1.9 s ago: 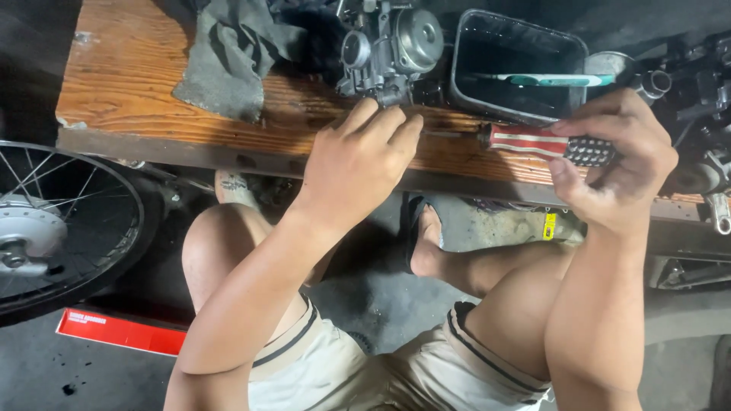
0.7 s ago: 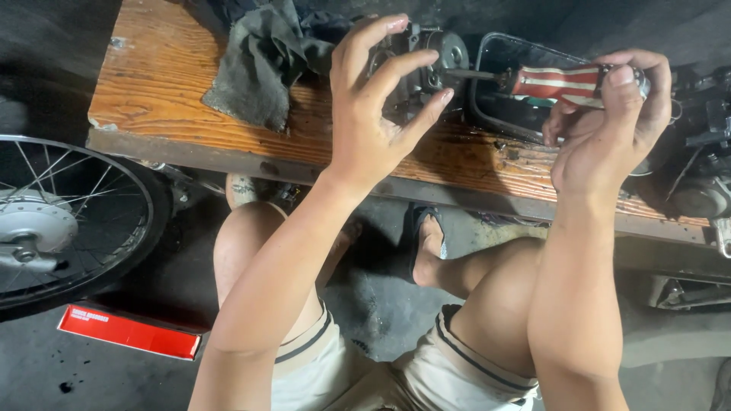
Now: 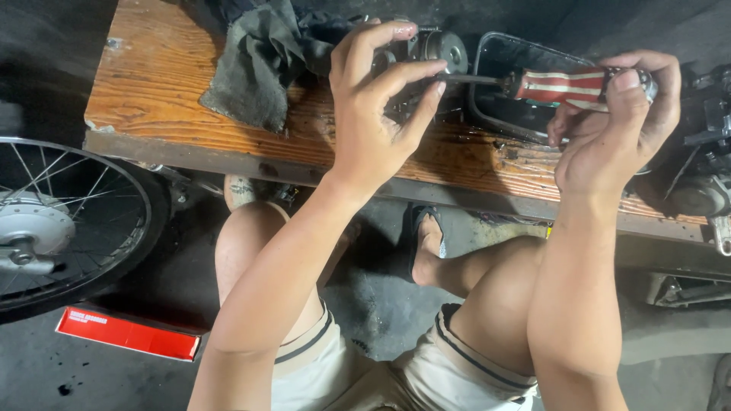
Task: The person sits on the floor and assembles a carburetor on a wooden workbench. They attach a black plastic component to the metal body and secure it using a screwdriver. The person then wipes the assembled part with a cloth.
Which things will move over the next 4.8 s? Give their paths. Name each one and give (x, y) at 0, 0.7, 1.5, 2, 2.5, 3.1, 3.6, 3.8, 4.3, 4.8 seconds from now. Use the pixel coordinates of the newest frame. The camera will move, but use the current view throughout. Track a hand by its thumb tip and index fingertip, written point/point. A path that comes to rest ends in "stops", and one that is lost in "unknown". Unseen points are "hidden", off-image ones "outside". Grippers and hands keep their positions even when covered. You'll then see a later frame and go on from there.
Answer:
metal carburetor: (413, 69) (416, 66) (413, 67) (415, 66) (413, 67) (415, 65) (420, 82) stops
screwdriver with stars-and-stripes handle: (553, 87) (561, 90) (562, 90) (566, 81) (572, 73) (569, 76) (543, 131) (543, 136) (543, 135) (529, 147)
left hand: (442, 86)/(444, 70) (441, 88)/(442, 76) (437, 84)/(438, 75) (439, 92)/(434, 74) (449, 97)/(428, 42) (444, 100)/(435, 33) (435, 118)/(459, 64) (430, 125)/(455, 73) (429, 125)/(454, 72) (424, 129)/(450, 78)
right hand: (627, 77)/(622, 71) (638, 82)/(636, 74) (641, 80)/(644, 70) (655, 68)/(646, 51) (655, 66)/(669, 31) (640, 75)/(671, 42) (601, 130)/(603, 123) (603, 140)/(592, 138) (589, 157)/(630, 113) (608, 136)/(567, 155)

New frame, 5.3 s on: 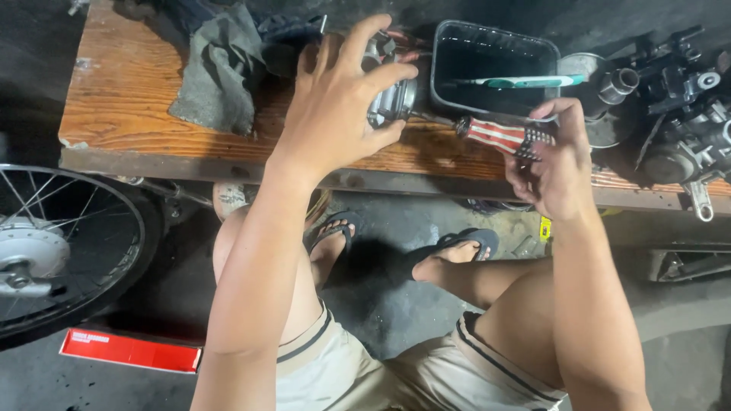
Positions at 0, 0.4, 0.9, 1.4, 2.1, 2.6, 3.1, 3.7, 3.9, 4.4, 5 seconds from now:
right hand: (537, 157)/(546, 113) (540, 159)/(538, 106) (559, 126)/(525, 140) (542, 160)/(540, 128) (543, 160)/(550, 111) (538, 126)/(549, 105) (552, 124)/(531, 114) (546, 136)/(537, 119) (577, 118)/(519, 135) (548, 134)/(534, 119) (545, 150)/(551, 108)

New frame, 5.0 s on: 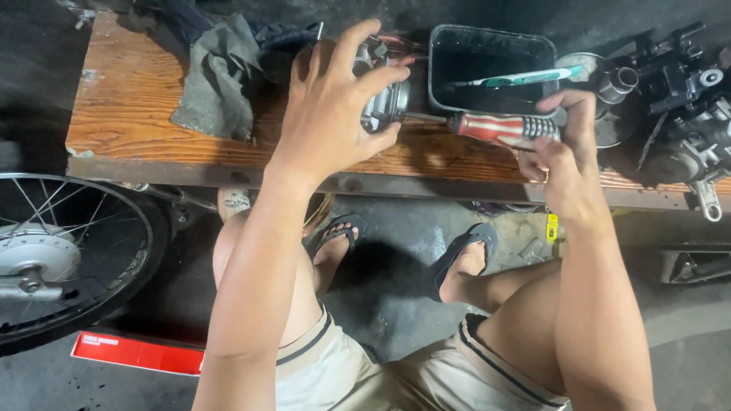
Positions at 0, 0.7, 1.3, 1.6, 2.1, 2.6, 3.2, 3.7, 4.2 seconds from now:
right hand: (545, 150)/(549, 107) (544, 144)/(526, 117) (546, 115)/(543, 91) (561, 117)/(529, 132) (537, 148)/(537, 108) (539, 129)/(546, 101) (541, 139)/(532, 125) (552, 116)/(528, 138) (536, 134)/(519, 129)

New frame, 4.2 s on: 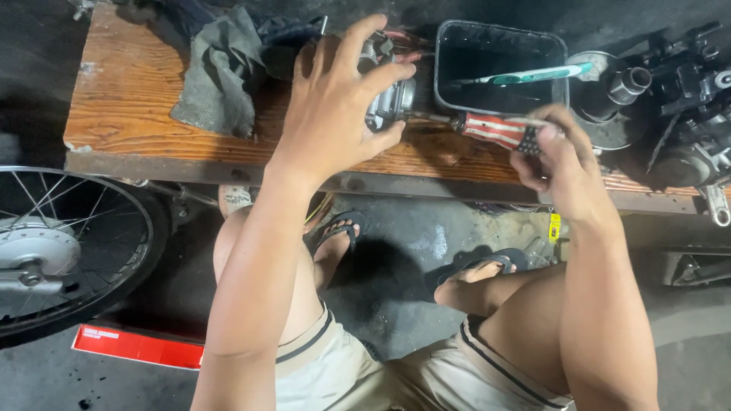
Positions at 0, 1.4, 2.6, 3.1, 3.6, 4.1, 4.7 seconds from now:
metal carburetor: (376, 81) (368, 89) (368, 85) (366, 79) (358, 86) (368, 91) (370, 94)
screwdriver with stars-and-stripes handle: (488, 128) (492, 125) (476, 158) (492, 173) stops
left hand: (390, 124)/(404, 70) (388, 128)/(374, 17) (378, 131)/(311, 37) (354, 113)/(323, 51) (388, 116)/(325, 37) (383, 121)/(351, 42) (389, 133)/(292, 48)
right hand: (546, 133)/(528, 127) (559, 121)/(546, 121) (501, 164)/(514, 137) (415, 138)/(435, 81) (372, 150)/(408, 62) (385, 140)/(400, 79) (396, 147)/(408, 81)

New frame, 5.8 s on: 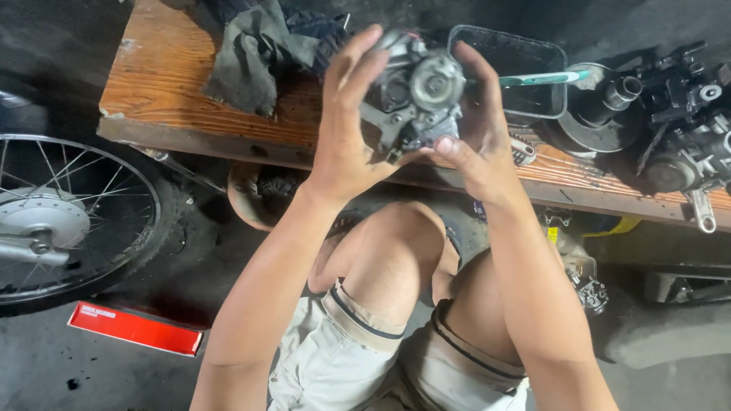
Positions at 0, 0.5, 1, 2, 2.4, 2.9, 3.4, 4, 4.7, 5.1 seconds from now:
metal carburetor: (417, 91) (434, 67) (386, 43) (404, 41) (424, 38) (338, 50) (334, 69) (307, 56) (297, 57) (311, 59)
gray cloth rag: (254, 59) (235, 41) (297, 32) (280, 24) (375, 114) (402, 99) (420, 33) (405, 83) (409, 90) (382, 96)
left hand: (445, 144)/(381, 58) (304, 56)/outside (310, 64)/(283, 50) (248, 3)/outside (344, 68)/(353, 42) (331, 72)/(309, 3) (280, 76)/(326, 24) (301, 79)/(272, 2) (291, 79)/(249, 16) (278, 65)/(269, 31)
right hand: (434, 147)/(461, 49) (431, 117)/(452, 64) (387, 96)/(411, 33) (402, 99)/(411, 38) (458, 75)/(417, 45) (340, 121)/outside (422, 38)/(428, 1) (378, 83)/(361, 57) (425, 40)/(402, 21) (354, 90)/(354, 70)

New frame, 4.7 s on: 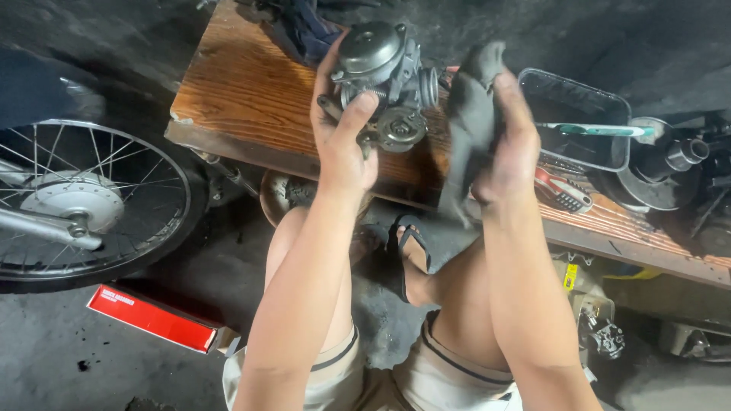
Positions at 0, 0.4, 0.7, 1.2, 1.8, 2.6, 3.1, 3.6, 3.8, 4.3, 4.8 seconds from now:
metal carburetor: (383, 86) (391, 87) (381, 88) (367, 82) (377, 79) (392, 88) (399, 89) (438, 107) (431, 103) (420, 107) (425, 99)
gray cloth rag: (471, 126) (447, 129) (448, 115) (397, 142) (444, 124) (451, 134) (458, 95) (498, 75) (485, 68) (448, 95) (470, 83)
left hand: (373, 106)/(345, 42) (361, 89)/(354, 55) (345, 83)/(334, 65) (321, 84)/(339, 68) (328, 83)/(352, 60) (365, 96)/(356, 52) (399, 112)/(367, 43) (452, 156)/(426, 69) (465, 149)/(424, 59) (463, 146)/(423, 58) (449, 143)/(376, 43)
right hand: (503, 84)/(480, 62) (428, 123)/(434, 105) (441, 98)/(433, 90) (379, 154)/(382, 137) (431, 117)/(433, 107) (442, 134)/(450, 122) (451, 115)/(464, 95) (483, 78)/(490, 68) (485, 100)/(496, 60) (453, 116)/(438, 86) (474, 118)/(470, 79)

